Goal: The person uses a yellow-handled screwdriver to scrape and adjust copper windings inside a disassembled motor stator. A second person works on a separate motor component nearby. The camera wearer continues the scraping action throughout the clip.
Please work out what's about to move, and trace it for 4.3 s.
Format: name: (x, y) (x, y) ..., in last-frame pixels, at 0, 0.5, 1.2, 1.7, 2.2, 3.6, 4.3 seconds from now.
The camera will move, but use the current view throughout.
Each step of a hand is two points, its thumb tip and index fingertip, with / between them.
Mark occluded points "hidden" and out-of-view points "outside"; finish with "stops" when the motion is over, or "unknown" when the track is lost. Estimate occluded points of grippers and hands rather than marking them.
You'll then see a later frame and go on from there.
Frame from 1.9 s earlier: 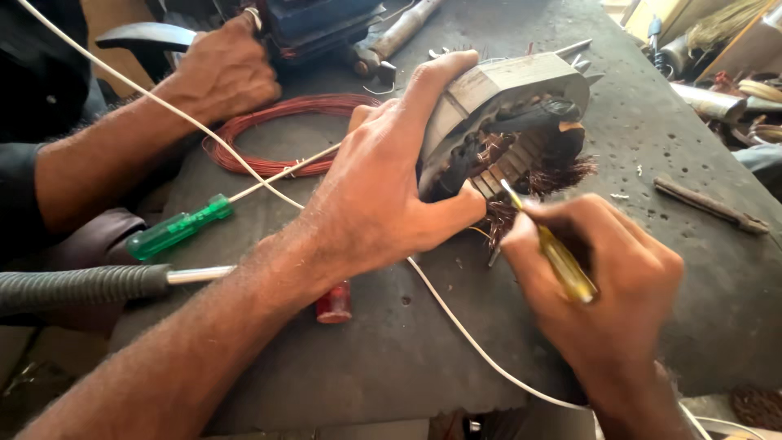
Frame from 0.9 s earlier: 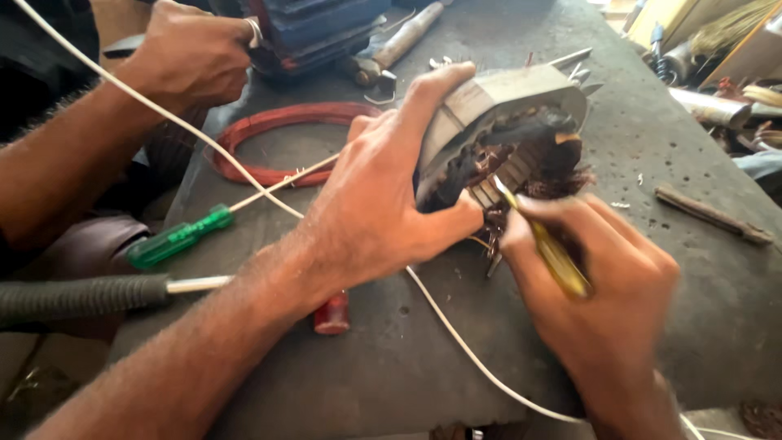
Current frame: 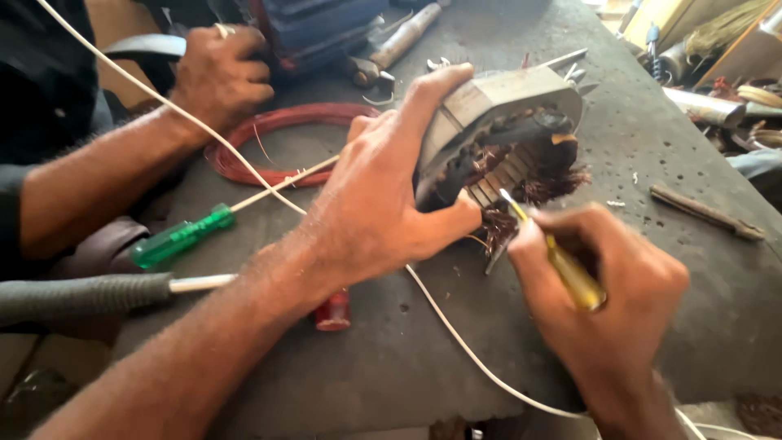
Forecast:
yellow-handled screwdriver: (556, 252) (558, 255) (594, 232) (568, 232) (557, 216) (552, 240) (544, 266)
right hand: (519, 214)/(538, 203) (521, 211)/(542, 202) (562, 199)/(582, 189) (537, 216)/(552, 198) (524, 210)/(542, 186) (519, 227)/(534, 206) (505, 238)/(516, 212)

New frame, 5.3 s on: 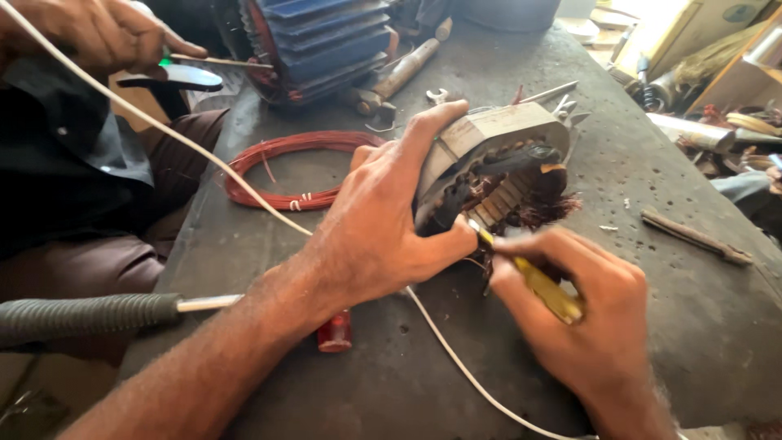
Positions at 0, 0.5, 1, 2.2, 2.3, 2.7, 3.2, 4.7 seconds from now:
yellow-handled screwdriver: (528, 273) (531, 269) (523, 270) (527, 284) (523, 272) (520, 256) (517, 254) (516, 240)
left hand: (464, 233)/(458, 101) (466, 231)/(461, 98) (463, 230)/(458, 100) (462, 231)/(462, 101) (464, 231)/(464, 101) (450, 223)/(458, 102) (463, 240)/(451, 95) (458, 252)/(460, 97)
right hand: (500, 262)/(503, 237) (503, 258)/(507, 237) (496, 262)/(497, 238) (492, 260)/(502, 238) (481, 261)/(503, 241) (497, 252)/(512, 226) (500, 259)/(521, 244) (503, 246)/(509, 226)

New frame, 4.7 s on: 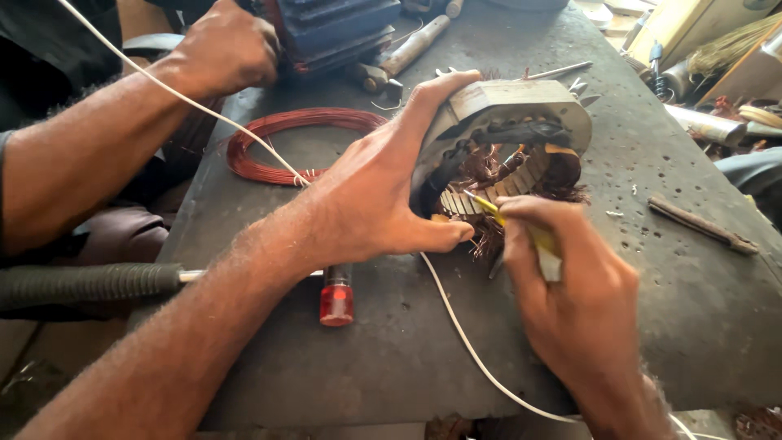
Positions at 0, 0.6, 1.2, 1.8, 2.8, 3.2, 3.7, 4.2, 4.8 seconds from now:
yellow-handled screwdriver: (523, 226) (541, 232) (536, 233) (542, 244) (556, 232) (555, 241) (557, 248) (544, 234) (544, 231)
left hand: (463, 237)/(471, 74) (456, 239)/(471, 74) (454, 252)/(469, 68) (459, 200)/(465, 69) (431, 239)/(466, 64) (422, 222)/(475, 64) unknown
right hand: (509, 232)/(516, 211) (528, 217)/(560, 203) (508, 231)/(560, 206) (515, 226)/(553, 216) (536, 221)/(570, 204) (528, 234)/(562, 215) (529, 231)/(564, 218) (518, 236)/(536, 220) (519, 227)/(534, 213)

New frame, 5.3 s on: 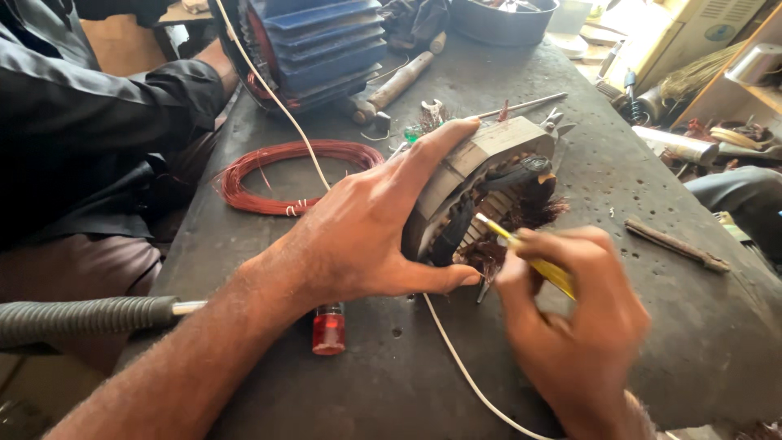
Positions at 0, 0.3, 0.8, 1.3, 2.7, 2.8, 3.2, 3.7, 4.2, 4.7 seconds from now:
yellow-handled screwdriver: (535, 260) (548, 272) (520, 260) (550, 257) (514, 242) (530, 249) (533, 247) (539, 254) (548, 262) (557, 249)
left hand: (474, 288)/(470, 116) (472, 285)/(467, 119) (471, 283)/(468, 118) (469, 282)/(467, 119) (469, 277)/(464, 118) (472, 275)/(465, 116) (473, 274)/(465, 118) (455, 259)/(467, 108) (450, 238)/(460, 105) (450, 240)/(460, 108)
right hand: (518, 257)/(535, 245) (532, 255)/(565, 254) (500, 269)/(514, 255) (532, 247)/(581, 240) (504, 260)/(513, 246) (513, 255)/(535, 239) (510, 246)/(533, 230) (515, 240)/(546, 230) (524, 251)/(559, 241) (539, 254)/(600, 226)

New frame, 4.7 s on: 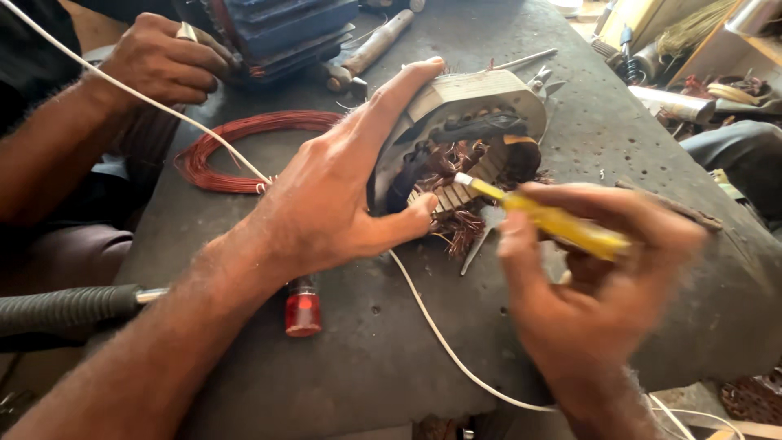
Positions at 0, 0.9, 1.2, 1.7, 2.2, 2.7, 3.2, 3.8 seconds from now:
yellow-handled screwdriver: (540, 216) (616, 179) (628, 171) (667, 202) (616, 185) (620, 168) (631, 219) (551, 190)
right hand: (521, 223)/(588, 187) (624, 174)/(668, 169) (624, 176)/(664, 171) (628, 174)/(658, 168) (627, 172)/(649, 163) (619, 169)/(640, 158) (610, 209)/(643, 204) (540, 222)/(580, 236)

